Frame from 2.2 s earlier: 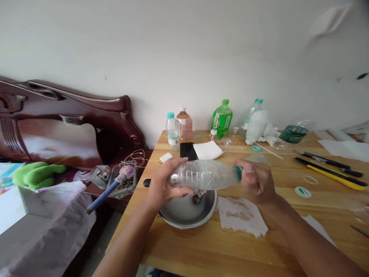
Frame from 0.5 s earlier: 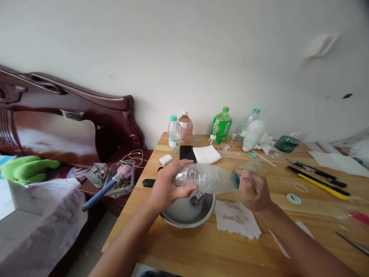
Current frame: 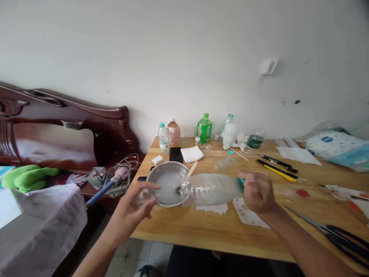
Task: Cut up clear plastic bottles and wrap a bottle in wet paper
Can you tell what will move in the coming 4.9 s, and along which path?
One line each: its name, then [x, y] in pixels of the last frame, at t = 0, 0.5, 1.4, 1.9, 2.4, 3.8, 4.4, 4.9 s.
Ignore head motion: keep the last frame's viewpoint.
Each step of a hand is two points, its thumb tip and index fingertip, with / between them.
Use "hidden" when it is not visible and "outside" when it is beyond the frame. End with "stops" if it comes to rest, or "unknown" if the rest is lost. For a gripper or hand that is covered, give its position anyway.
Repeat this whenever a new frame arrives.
clear plastic bottle with teal neck: [211, 189] [226, 223] [219, 224] [222, 231] [220, 230] [224, 247] [223, 246] [217, 245]
left hand: [157, 197]/[158, 188] [193, 235]/[200, 228] [196, 228]/[189, 231] [203, 235]/[194, 236] [197, 237]/[186, 234] [197, 262]/[191, 220] [200, 257]/[191, 222] [197, 269]/[186, 224]
right hand: [253, 178]/[244, 189] [279, 221]/[262, 218] [268, 229]/[254, 225] [268, 233]/[256, 229] [277, 234]/[260, 228] unknown

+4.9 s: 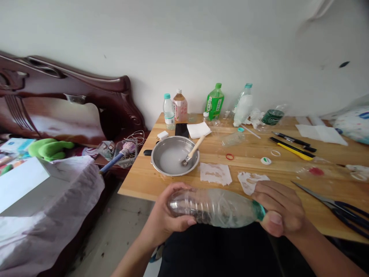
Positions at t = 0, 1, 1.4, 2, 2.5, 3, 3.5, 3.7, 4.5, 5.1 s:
clear plastic bottle with teal neck: [217, 208] [213, 207] [211, 208] [211, 207] [209, 209] [207, 209] [208, 248] [213, 252] [210, 235] [209, 233]
left hand: [196, 225]/[188, 190] [204, 236]/[194, 190] [200, 222]/[191, 197] [196, 208]/[192, 192] [194, 205]/[189, 191] [185, 206]/[171, 193] [183, 253]/[182, 219] [189, 261]/[187, 227] [187, 238]/[183, 216] [184, 237]/[181, 221]
right hand: [273, 212]/[255, 208] [266, 205]/[249, 204] [256, 205]/[243, 207] [256, 207]/[243, 206] [252, 211]/[241, 209] [250, 218]/[240, 208] [261, 258]/[242, 240] [264, 255]/[245, 240] [254, 237]/[239, 226] [253, 230]/[239, 225]

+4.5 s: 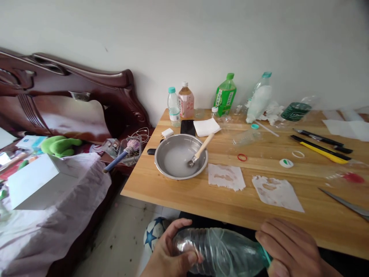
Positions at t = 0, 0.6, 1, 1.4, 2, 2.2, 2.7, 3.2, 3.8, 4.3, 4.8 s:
clear plastic bottle with teal neck: [222, 252] [221, 250] [218, 233] [217, 139] [176, 123] [176, 124] [175, 122] [176, 120] [182, 126] [182, 123] [182, 122]
wooden-handled paintbrush: [201, 150] [201, 150] [201, 150] [201, 150] [201, 150] [194, 146] [199, 143] [201, 146] [204, 130] [195, 140] [195, 141]
left hand: [194, 255]/[189, 225] [191, 253]/[187, 230] [191, 233]/[188, 216] [147, 128]/[148, 117] [171, 135]/[164, 119] [170, 134]/[165, 122] [167, 128]/[167, 119] [164, 124]/[163, 120] [174, 134]/[170, 121] [172, 130]/[167, 119] [165, 123]/[165, 117]
right hand: [280, 266]/[258, 245] [278, 255]/[257, 242] [269, 235]/[252, 228] [276, 135]/[253, 141] [212, 122]/[210, 128] [201, 136]/[202, 141] [208, 156]/[200, 148] [213, 157]/[202, 152] [210, 153]/[207, 137] [198, 159]/[196, 149] [196, 158]/[194, 149]

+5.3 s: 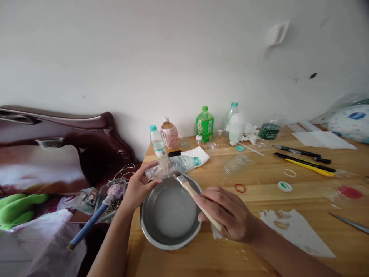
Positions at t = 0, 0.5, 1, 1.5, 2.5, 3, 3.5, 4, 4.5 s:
clear plastic bottle with teal neck: [172, 166] [172, 169] [173, 165] [172, 166] [178, 173] [167, 159] [166, 159] [167, 165] [163, 159]
wooden-handled paintbrush: [194, 195] [196, 196] [197, 195] [197, 195] [202, 189] [195, 199] [197, 210] [202, 215] [200, 205]
left hand: [161, 180]/[156, 163] [160, 183]/[159, 169] [160, 181]/[158, 167] [160, 181]/[157, 175] [166, 186]/[165, 167] [153, 172]/[148, 158] [149, 174]/[148, 158] [145, 167]/[149, 162] [137, 168]/[146, 160]
right hand: [203, 210]/[195, 200] [203, 211]/[196, 200] [203, 212]/[197, 201] [203, 212]/[196, 202] [212, 202]/[202, 190] [204, 213]/[193, 202] [214, 219]/[203, 207] [216, 211]/[209, 208] [215, 193]/[210, 193]

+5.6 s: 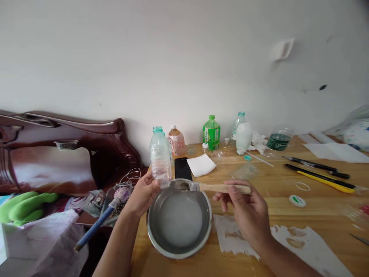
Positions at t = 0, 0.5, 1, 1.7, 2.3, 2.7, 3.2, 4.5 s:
clear plastic bottle with teal neck: [160, 157] [173, 161] [176, 157] [168, 159] [163, 158] [161, 156] stops
wooden-handled paintbrush: [212, 187] [209, 185] [210, 183] [214, 178] [204, 190] [196, 205] [199, 203] [203, 198]
left hand: [160, 182]/[164, 169] [171, 192]/[172, 172] [168, 190]/[170, 173] [163, 187]/[169, 173] [160, 182]/[167, 174] [159, 180]/[167, 172] [160, 183]/[167, 173] [159, 182]/[162, 168]
right hand: [231, 187]/[228, 185] [227, 184]/[225, 183] [228, 186]/[227, 183] [230, 182]/[227, 178] [219, 204]/[215, 195] [213, 221]/[202, 211] [216, 220]/[207, 209] [218, 214]/[213, 202]

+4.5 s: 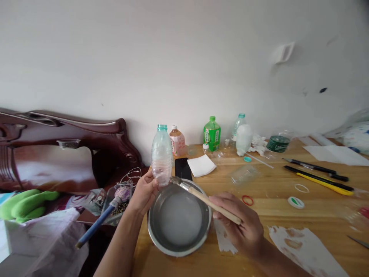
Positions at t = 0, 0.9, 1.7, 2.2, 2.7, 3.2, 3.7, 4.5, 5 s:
clear plastic bottle with teal neck: [162, 155] [171, 157] [161, 155] [162, 155] [157, 154] [174, 162] [170, 158] [182, 172] [187, 176]
wooden-handled paintbrush: [203, 198] [201, 196] [204, 211] stops
white tissue paper: [201, 165] [201, 165] [201, 165] [201, 165] [201, 165] [199, 167] [197, 167] [213, 141] [214, 150]
left hand: [160, 181]/[163, 168] [162, 184]/[164, 170] [151, 175]/[164, 168] [154, 173]/[159, 164] [151, 169]/[153, 164] [161, 177]/[159, 168] [157, 175]/[157, 165] [168, 186]/[165, 168] [167, 190]/[166, 171]
right hand: [217, 213]/[212, 201] [218, 215]/[210, 205] [211, 193]/[215, 199] [281, 136]/[282, 145] [250, 143]/[247, 141] [199, 166]/[199, 162] [197, 169]/[196, 166] [207, 117]/[209, 118] [194, 119]/[191, 118]

